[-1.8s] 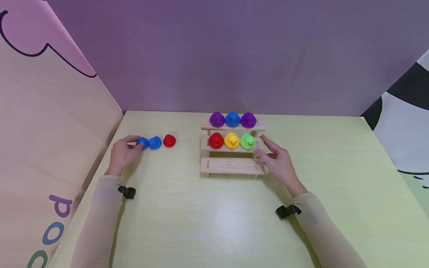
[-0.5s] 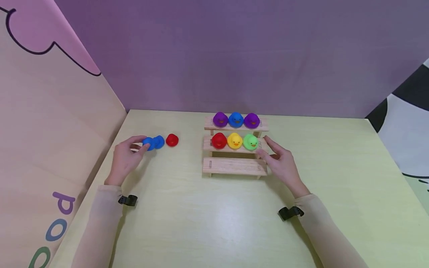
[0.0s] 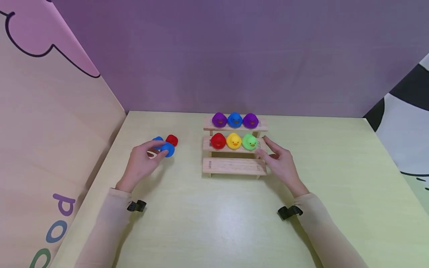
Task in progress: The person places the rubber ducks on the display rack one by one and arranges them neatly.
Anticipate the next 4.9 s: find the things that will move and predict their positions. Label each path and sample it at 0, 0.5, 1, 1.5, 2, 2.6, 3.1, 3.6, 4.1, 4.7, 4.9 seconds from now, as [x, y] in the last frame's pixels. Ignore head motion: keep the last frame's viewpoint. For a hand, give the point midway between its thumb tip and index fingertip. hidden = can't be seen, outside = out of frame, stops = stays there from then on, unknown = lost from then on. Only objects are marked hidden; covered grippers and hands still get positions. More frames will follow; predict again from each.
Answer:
blue rubber duck: [168, 150] [188, 155] [209, 158] [221, 162] [233, 166] [242, 166] [247, 165] stops
left hand: [177, 148] [197, 153] [218, 158] [230, 161] [241, 165] [252, 166] [257, 164] [258, 164] [256, 163] [239, 159] [234, 158]

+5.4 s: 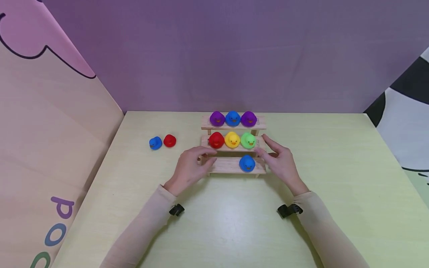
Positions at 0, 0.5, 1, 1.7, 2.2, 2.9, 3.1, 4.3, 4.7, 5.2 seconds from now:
blue rubber duck: [156, 143] [156, 143] [156, 143] [156, 143] [156, 143] [156, 144] [156, 144] [157, 144] [167, 147] [180, 152]
left hand: [224, 156] [220, 155] [209, 151] [173, 139] [165, 139] [164, 141] [164, 141] [168, 141] [177, 145] [190, 151]

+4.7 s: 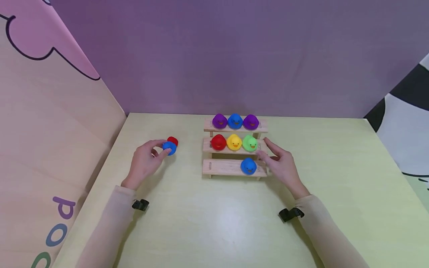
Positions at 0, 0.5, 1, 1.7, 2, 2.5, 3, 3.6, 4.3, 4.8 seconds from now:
blue rubber duck: [170, 148] [182, 154] [198, 159] [218, 165] [227, 165] [232, 166] stops
left hand: [179, 146] [193, 153] [207, 158] [228, 164] [237, 165] [242, 165] [244, 165] [233, 162] [216, 158] [200, 148]

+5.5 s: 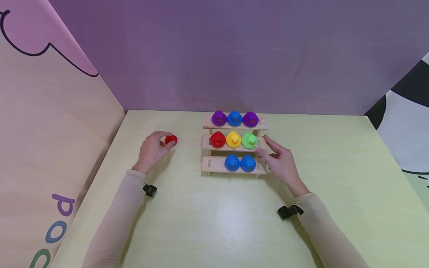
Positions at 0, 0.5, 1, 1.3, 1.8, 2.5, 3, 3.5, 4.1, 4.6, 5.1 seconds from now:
red rubber duck: [171, 140] [171, 140] [171, 140] [172, 142] [176, 145] [192, 155] [201, 158] [208, 160] [216, 162] stops
left hand: [183, 140] [181, 138] [182, 138] [183, 139] [187, 143] [202, 154] [210, 158] [217, 159] [224, 162] stops

